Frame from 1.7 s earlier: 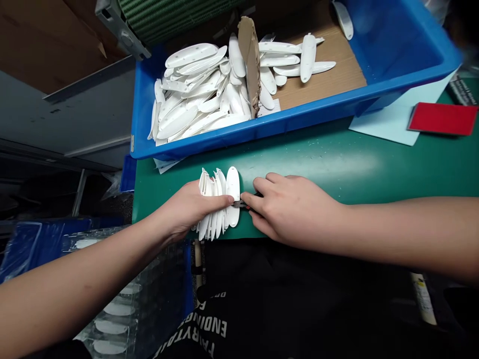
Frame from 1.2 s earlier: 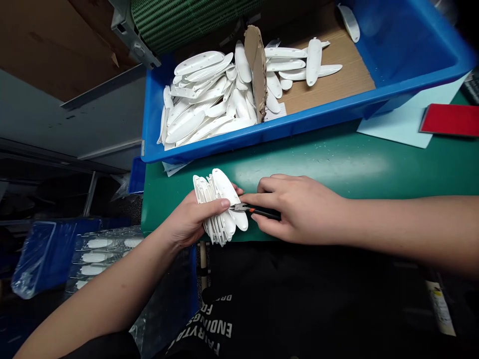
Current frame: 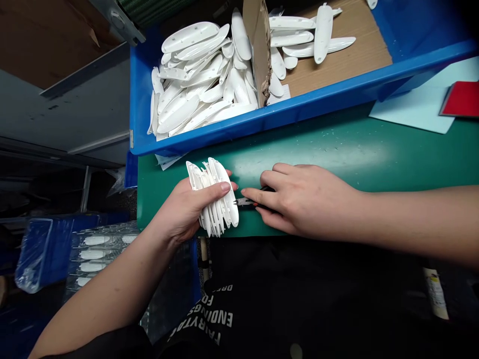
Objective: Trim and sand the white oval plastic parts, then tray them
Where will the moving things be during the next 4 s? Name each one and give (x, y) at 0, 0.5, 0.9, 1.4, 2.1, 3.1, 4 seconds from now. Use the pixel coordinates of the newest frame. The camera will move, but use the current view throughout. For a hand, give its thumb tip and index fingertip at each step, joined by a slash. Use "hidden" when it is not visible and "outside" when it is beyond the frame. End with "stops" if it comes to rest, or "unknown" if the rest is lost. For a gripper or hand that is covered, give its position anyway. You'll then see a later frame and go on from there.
bunch of white oval plastic parts: (214, 196) (214, 192) (218, 184) (218, 185) (218, 186) (216, 182) (216, 179)
small black-handled cutters: (250, 201) (249, 197) (255, 178) (255, 191) (252, 185) (255, 190) (256, 180)
left hand: (235, 183)/(230, 173) (235, 178)/(231, 170) (241, 170)/(236, 169) (243, 169)/(236, 168) (240, 169)/(235, 166) (237, 166)/(236, 155) (239, 155)/(234, 150)
right hand: (259, 207)/(246, 194) (257, 202)/(248, 193) (265, 182)/(253, 174) (261, 196)/(251, 185) (258, 192)/(250, 182) (257, 196)/(248, 184) (258, 188)/(245, 178)

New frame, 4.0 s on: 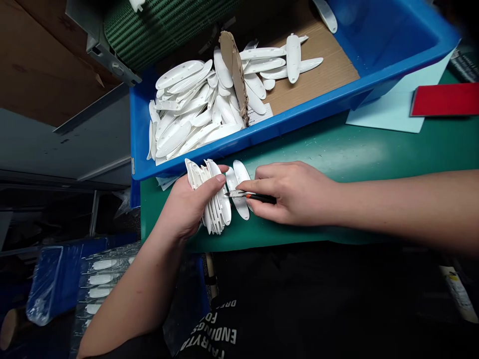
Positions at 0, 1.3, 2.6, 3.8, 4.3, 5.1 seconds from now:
left hand: (228, 174)/(226, 168) (231, 173)/(229, 169) (229, 168)/(221, 170) (231, 162)/(223, 171) (232, 157)/(221, 169) (233, 167)/(223, 172)

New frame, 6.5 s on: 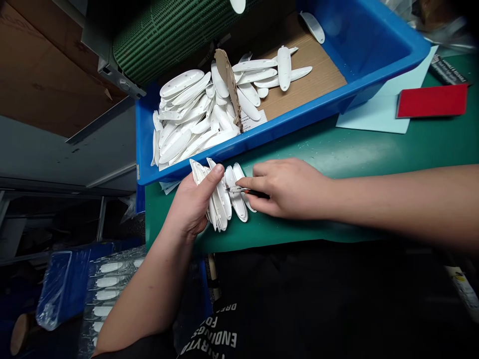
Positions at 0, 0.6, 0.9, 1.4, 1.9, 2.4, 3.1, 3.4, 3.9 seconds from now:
bunch of white oval plastic parts: (213, 194) (209, 198) (204, 202) (261, 311) (212, 242) (213, 196) (215, 192) stops
small black-handled cutters: (246, 189) (247, 180) (249, 179) (248, 182) (246, 189) (242, 201) (243, 200) (241, 200) (245, 186)
left hand: (227, 164)/(224, 171) (228, 176)/(228, 174) (215, 180)/(212, 184) (288, 321)/(278, 294) (228, 226)/(228, 227) (227, 181)/(224, 182) (231, 176)/(225, 180) (231, 175)/(226, 178) (227, 168)/(227, 174)
right hand: (247, 198)/(239, 187) (246, 188)/(238, 178) (247, 186)/(238, 175) (247, 190)/(236, 178) (247, 199)/(234, 188) (249, 207)/(242, 195) (250, 204)/(244, 191) (250, 204)/(245, 194) (249, 193)/(241, 183)

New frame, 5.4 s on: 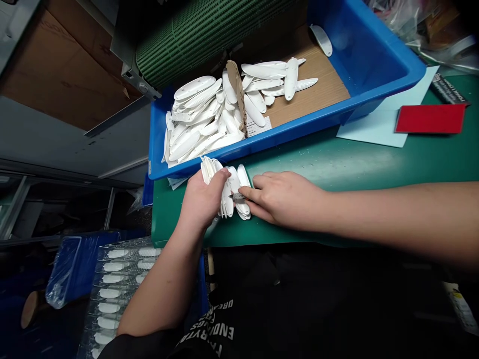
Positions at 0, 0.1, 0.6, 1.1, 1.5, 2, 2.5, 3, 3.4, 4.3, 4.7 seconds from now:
bunch of white oval plastic parts: (218, 185) (216, 185) (217, 186) (215, 187) (216, 187) (218, 185) (209, 183) (216, 184) (215, 185) (212, 192) (208, 195)
small black-handled cutters: (242, 197) (242, 191) (245, 191) (245, 193) (242, 198) (245, 187) (246, 186) (241, 195) (243, 194) (243, 193) (243, 187)
left hand: (227, 170)/(227, 176) (226, 170)/(226, 176) (225, 171)/(223, 177) (223, 168)/(220, 172) (224, 168)/(223, 171) (223, 165)/(223, 171) (215, 160)/(218, 166) (223, 162)/(226, 168) (220, 161)/(222, 171) (222, 171)/(218, 177) (222, 181)/(215, 186)
right hand: (247, 203)/(245, 194) (246, 200)/(244, 192) (250, 197)/(243, 188) (248, 200)/(242, 191) (246, 205)/(241, 194) (246, 194)/(240, 186) (247, 192)/(239, 184) (244, 202)/(240, 192) (244, 201)/(239, 192) (243, 201)/(235, 192) (247, 195)/(236, 184)

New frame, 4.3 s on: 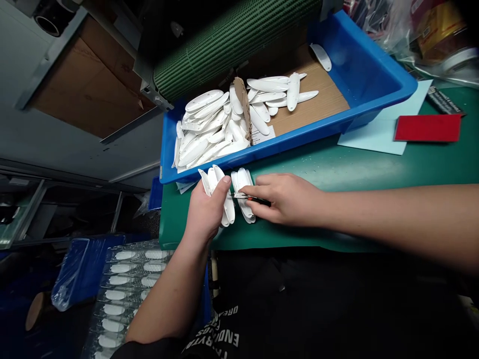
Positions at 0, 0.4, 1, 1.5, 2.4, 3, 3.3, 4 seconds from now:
small black-handled cutters: (249, 196) (248, 191) (246, 202) (245, 204) (248, 194) (243, 206) stops
left hand: (229, 175)/(224, 181) (229, 185)/(222, 189) (229, 186)/(227, 180) (230, 188)/(231, 183) (214, 176)/(220, 188) (224, 170)/(233, 186) (226, 170)/(234, 185) (229, 175)/(226, 189)

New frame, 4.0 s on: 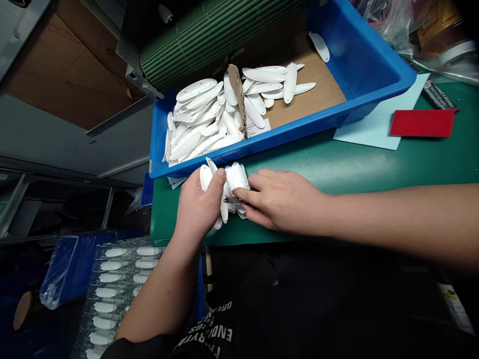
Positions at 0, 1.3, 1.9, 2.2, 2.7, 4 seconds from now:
bunch of white oval plastic parts: (216, 188) (204, 192) (218, 190) (219, 189) (213, 193) (229, 195)
small black-handled cutters: (237, 199) (244, 190) (237, 201) (238, 203) (247, 176) (251, 167)
left hand: (222, 170)/(219, 184) (206, 182)/(205, 178) (221, 180)/(220, 179) (223, 178)/(221, 181) (216, 182)/(218, 189) (246, 189)/(222, 174)
right hand: (243, 207)/(243, 197) (244, 198)/(235, 188) (243, 209)/(241, 197) (244, 211)/(243, 200) (244, 183)/(234, 172) (250, 175)/(239, 166)

